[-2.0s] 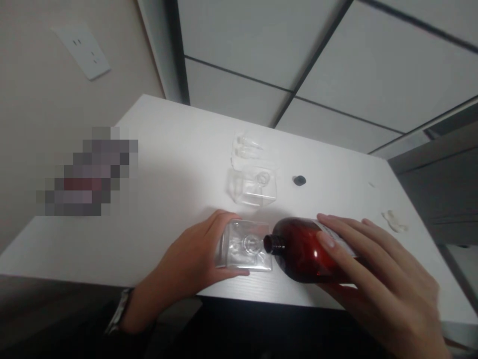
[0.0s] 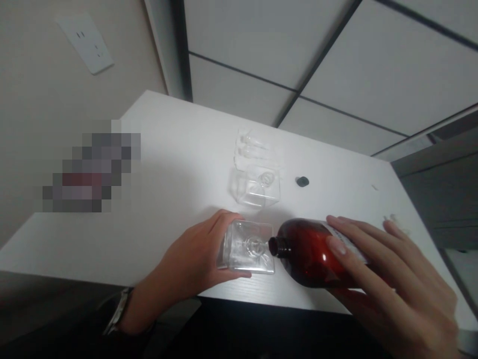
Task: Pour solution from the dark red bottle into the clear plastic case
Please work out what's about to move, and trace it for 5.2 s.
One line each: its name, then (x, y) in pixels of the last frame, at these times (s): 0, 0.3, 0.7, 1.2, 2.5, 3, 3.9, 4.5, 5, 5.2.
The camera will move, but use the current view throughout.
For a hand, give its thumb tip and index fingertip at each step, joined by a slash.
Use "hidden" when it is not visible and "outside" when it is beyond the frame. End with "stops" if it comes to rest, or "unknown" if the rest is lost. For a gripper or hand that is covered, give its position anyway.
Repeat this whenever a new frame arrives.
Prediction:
dark red bottle: (321, 254) (321, 254) (322, 254) (322, 254) (323, 254) (322, 254) (324, 254) (327, 252) (325, 237) (318, 225)
clear square container: (249, 247) (249, 248) (249, 247) (249, 247) (250, 247) (250, 248) (251, 248) (251, 247) (235, 238) (218, 225)
left hand: (244, 273)/(245, 224) (243, 272)/(244, 224) (244, 274)/(245, 224) (244, 272)/(245, 225) (246, 273)/(245, 225) (246, 273)/(244, 224) (249, 275)/(245, 224) (249, 276)/(246, 223) (232, 256)/(233, 212) (217, 241)/(217, 200)
right hand: (341, 256)/(337, 245) (342, 257)/(334, 244) (346, 259)/(316, 246) (347, 260)/(341, 247) (349, 259)/(336, 248) (352, 262)/(335, 251) (355, 275)/(330, 250) (346, 270)/(339, 248) (298, 252)/(361, 210) (291, 245)/(343, 205)

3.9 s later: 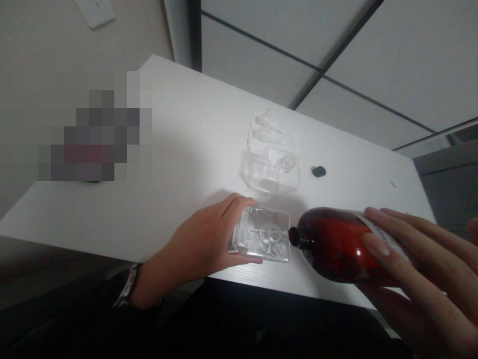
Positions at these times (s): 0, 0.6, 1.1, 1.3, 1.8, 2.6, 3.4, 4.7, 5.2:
dark red bottle: (347, 246) (352, 245) (351, 228) (339, 215) (336, 211) (345, 208) (371, 226) (379, 229) (382, 228)
clear square container: (262, 234) (262, 234) (247, 224) (230, 210) (226, 171) (252, 171) (267, 217) stops
clear square container: (271, 172) (271, 172) (271, 172) (271, 172) (271, 172) (281, 171) (299, 222) stops
left hand: (256, 260)/(256, 209) (257, 261)/(257, 208) (241, 241)/(245, 196) (226, 225)/(229, 182) (224, 186)/(228, 139) (264, 180)/(276, 130) (266, 235)/(291, 179) (267, 235)/(294, 181) (267, 231)/(298, 182)
right hand: (376, 270)/(365, 243) (367, 264)/(382, 242) (314, 242)/(406, 202) (305, 234)/(372, 196) (313, 230)/(353, 191) (322, 221)/(366, 188) (346, 227)/(403, 211) (367, 232)/(364, 222) (368, 232)/(364, 223)

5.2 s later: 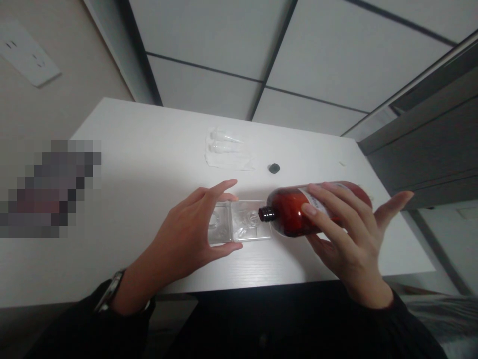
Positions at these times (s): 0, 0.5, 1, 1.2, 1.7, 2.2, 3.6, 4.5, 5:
left hand: (231, 236)/(240, 187) (231, 238)/(240, 190) (233, 238)/(241, 189) (233, 238)/(242, 190) (233, 236)/(240, 197) (232, 236)/(240, 197) (239, 240)/(241, 209) (235, 238)/(238, 193) (236, 239)/(240, 192)

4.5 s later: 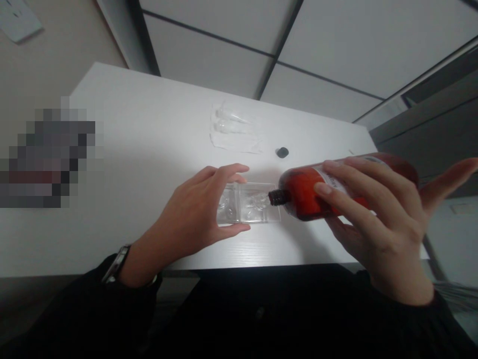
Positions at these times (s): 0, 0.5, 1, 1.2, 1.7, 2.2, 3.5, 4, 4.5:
dark red bottle: (335, 187) (335, 186) (335, 185) (335, 184) (340, 181) (339, 178) (346, 178) (350, 173) (335, 204)
right hand: (320, 196)/(307, 187) (325, 195)/(304, 187) (321, 197)/(303, 185) (324, 198)/(305, 184) (325, 196)/(299, 190) (337, 194)/(310, 183) (346, 199)/(306, 185) (365, 185)/(313, 181) (304, 205)/(315, 177)

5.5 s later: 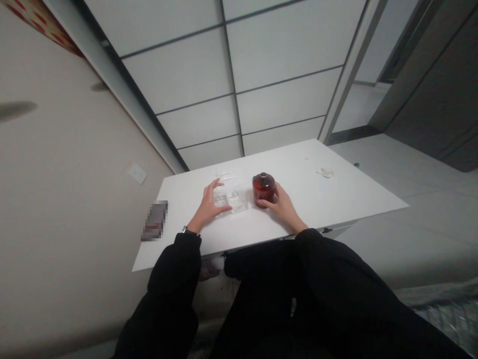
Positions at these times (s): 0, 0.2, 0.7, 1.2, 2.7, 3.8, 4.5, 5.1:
white spray pump with tube: (223, 175) (223, 175) (223, 175) (223, 175) (223, 175) (223, 175) (208, 173) (206, 163)
left hand: (232, 204)/(218, 181) (202, 189)/(203, 178) (214, 200)/(219, 188) (211, 193)/(221, 190) (205, 188)/(223, 191) (206, 189)/(224, 191) (210, 171)/(209, 168) (207, 164)/(206, 162)
right hand: (258, 201)/(265, 185) (257, 200)/(262, 187) (277, 181)/(271, 178) (257, 185)/(254, 173) (253, 179)/(246, 174) (250, 181)/(251, 177) stops

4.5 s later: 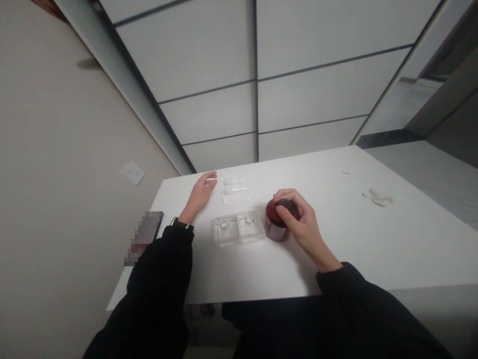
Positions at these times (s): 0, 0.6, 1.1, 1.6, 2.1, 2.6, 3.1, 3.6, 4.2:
white spray pump with tube: (215, 179) (213, 169) (200, 218) (220, 217) (221, 221) (221, 221) (219, 220) (223, 222) (222, 223)
left hand: (218, 178)/(217, 174) (214, 171)/(213, 167) (196, 224)/(199, 211) (224, 227)/(228, 205) (228, 236)/(225, 221) (228, 236)/(222, 218) (226, 235)/(218, 220) (228, 231)/(227, 219) (227, 230)/(227, 216)

